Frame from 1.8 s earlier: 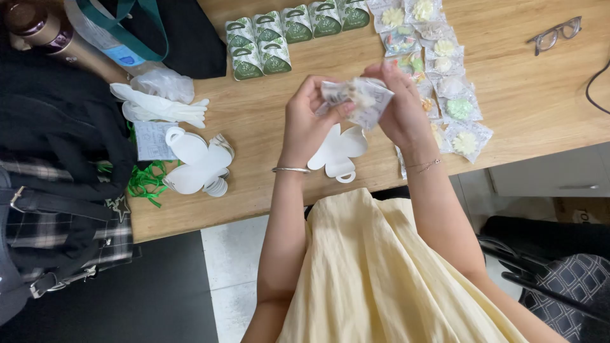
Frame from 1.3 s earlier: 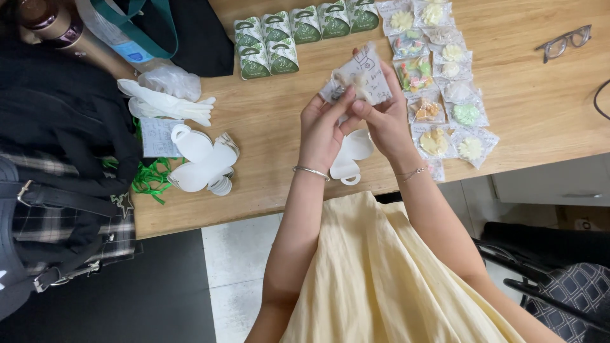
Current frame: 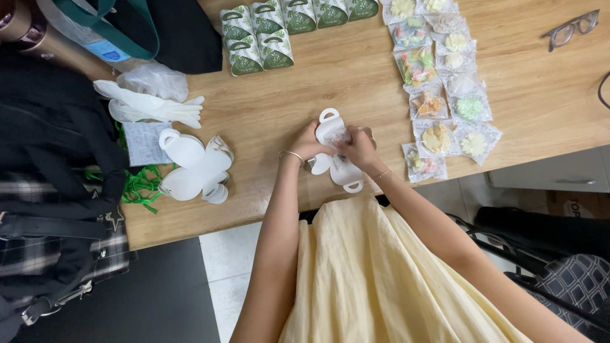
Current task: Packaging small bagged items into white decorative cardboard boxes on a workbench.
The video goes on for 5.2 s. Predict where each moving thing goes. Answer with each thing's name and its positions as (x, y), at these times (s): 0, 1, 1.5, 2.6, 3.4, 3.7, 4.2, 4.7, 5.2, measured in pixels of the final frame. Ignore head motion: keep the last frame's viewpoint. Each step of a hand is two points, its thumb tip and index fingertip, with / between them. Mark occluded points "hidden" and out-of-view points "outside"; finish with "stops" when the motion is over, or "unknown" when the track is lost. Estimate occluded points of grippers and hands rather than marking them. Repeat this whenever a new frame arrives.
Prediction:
small bagged pale ornament: (335, 138) (338, 152) hidden hidden hidden hidden hidden hidden hidden
left hand: (335, 150)/(328, 125) (333, 155)/(323, 133) (328, 152)/(331, 131) (334, 160)/(329, 145) (333, 157)/(332, 152) (333, 156)/(329, 150) (331, 159)/(329, 154) (329, 154)/(328, 151) (337, 151)/(334, 147)
right hand: (334, 144)/(341, 137) (357, 177)/(351, 171) (346, 145)/(341, 142) (344, 151)/(338, 147) (345, 154)/(342, 144) (344, 154)/(340, 147) (340, 156)/(337, 148) (342, 153)/(337, 144) (346, 152)/(346, 145)

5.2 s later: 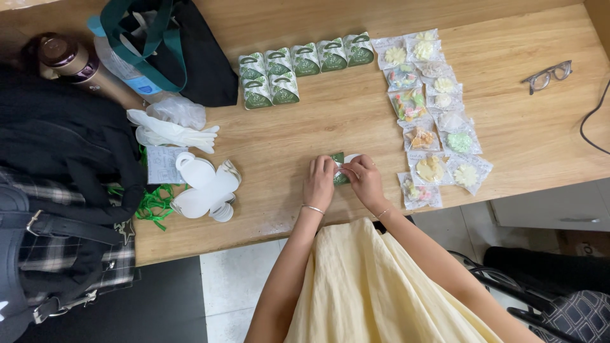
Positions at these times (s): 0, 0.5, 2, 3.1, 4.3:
right hand: (344, 171)/(344, 165) (346, 172)/(344, 166) (345, 156)/(348, 157) (344, 163)/(347, 165) (352, 173)/(348, 161)

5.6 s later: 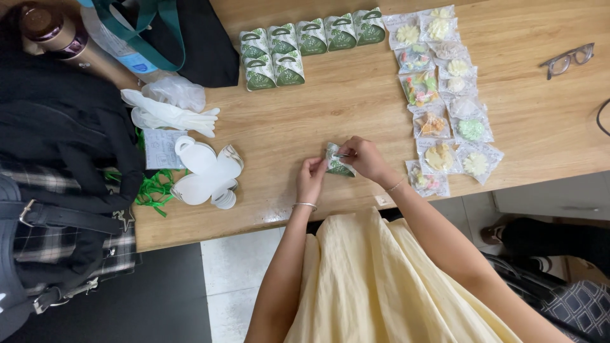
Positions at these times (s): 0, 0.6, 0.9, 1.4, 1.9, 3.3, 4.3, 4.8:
green and white folding gift box: (339, 160) (319, 67) (311, 65) (320, 63) stops
green and white folding gift box: (209, 172) (209, 172) (209, 172) (209, 172) (209, 172) (327, 159) (334, 155) (338, 155)
small bagged cream flower: (476, 163) (476, 163) (476, 163) (476, 163) (476, 163) (476, 163) (475, 157) (517, 137)
left hand: (325, 162)/(321, 162) (316, 175)/(316, 175) (317, 174)/(316, 174) (282, 168)/(280, 160) (243, 206)/(230, 192) (339, 167)/(345, 162) (357, 199)/(353, 164) (354, 180)/(350, 162)
right hand: (343, 160)/(341, 153) (325, 64)/(322, 59) (315, 59)/(312, 53) (348, 100)/(348, 93) (366, 156)/(361, 153) (375, 167)/(368, 163) (470, 152)/(491, 159) (511, 136)/(535, 142)

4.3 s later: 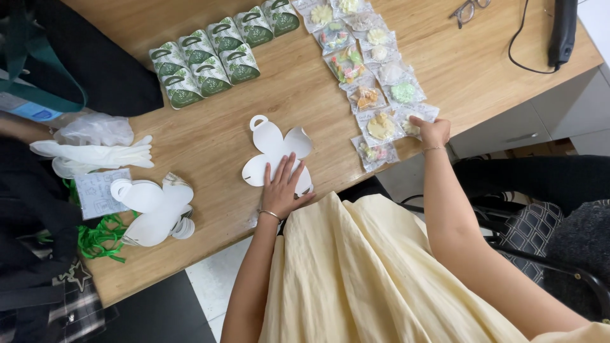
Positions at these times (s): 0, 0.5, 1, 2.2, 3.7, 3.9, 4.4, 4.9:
green and white folding gift box: (277, 158) (280, 158) (264, 173) (264, 173) (264, 173) (264, 173) (270, 164) (281, 167)
small bagged cream flower: (416, 122) (442, 96) (320, 87) (312, 133) (265, 114) (273, 116) (279, 146) (280, 150)
left hand: (314, 194)/(301, 161) (305, 177)/(298, 159) (308, 114)/(285, 84) (313, 152)/(302, 134) (265, 121)/(248, 115) (263, 126)/(243, 120) (273, 154)/(245, 126) (285, 160)/(272, 142)
right hand: (410, 118)/(431, 120) (437, 96)/(459, 97) (318, 91)/(322, 66) (294, 110)/(300, 124) (279, 120)/(272, 105) (284, 115)/(278, 102) (277, 149)/(279, 134) (280, 153)/(284, 138)

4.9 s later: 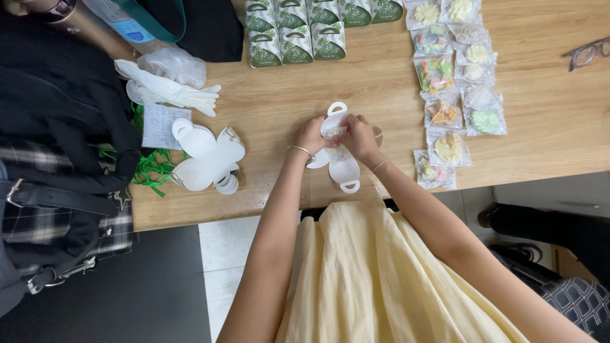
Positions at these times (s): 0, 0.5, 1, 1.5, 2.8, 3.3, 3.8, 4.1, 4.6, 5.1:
left hand: (338, 147)/(331, 125) (340, 146)/(329, 126) (337, 145)/(330, 133) (332, 146)/(330, 135) (340, 165)/(335, 147) (339, 163)/(334, 144) (324, 170)/(313, 150) (337, 161)/(329, 141) (340, 156)/(339, 150) (342, 155)/(337, 150)
right hand: (335, 138)/(344, 125) (352, 191)/(345, 166) (344, 149)/(343, 143) (345, 143)/(339, 136) (343, 153)/(339, 141) (344, 154)/(338, 146) (349, 156)/(338, 152) (343, 155)/(343, 151) (350, 156)/(346, 142) (351, 154)/(349, 147)

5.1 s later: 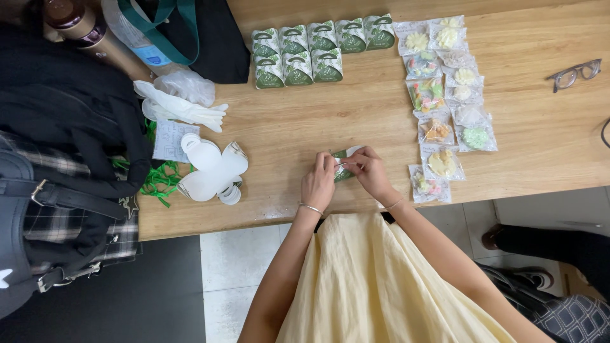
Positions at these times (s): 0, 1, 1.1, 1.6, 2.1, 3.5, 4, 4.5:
green and white folding gift box: (341, 166) (338, 168) (337, 167) (332, 169) (343, 161) (349, 50) (348, 61) (348, 61)
left hand: (337, 167)/(332, 162) (335, 169)/(333, 168) (334, 170)/(332, 167) (340, 181)/(329, 157) (338, 185)/(320, 158) (327, 183)/(322, 171) (253, 187)/(240, 167) (232, 204)/(226, 194)
right hand: (346, 166)/(343, 159) (344, 170)/(342, 162) (342, 171)/(340, 163) (336, 172)/(335, 169) (350, 164)/(351, 161) (361, 62)/(364, 37) (371, 163)/(367, 158) (354, 174)/(346, 171)

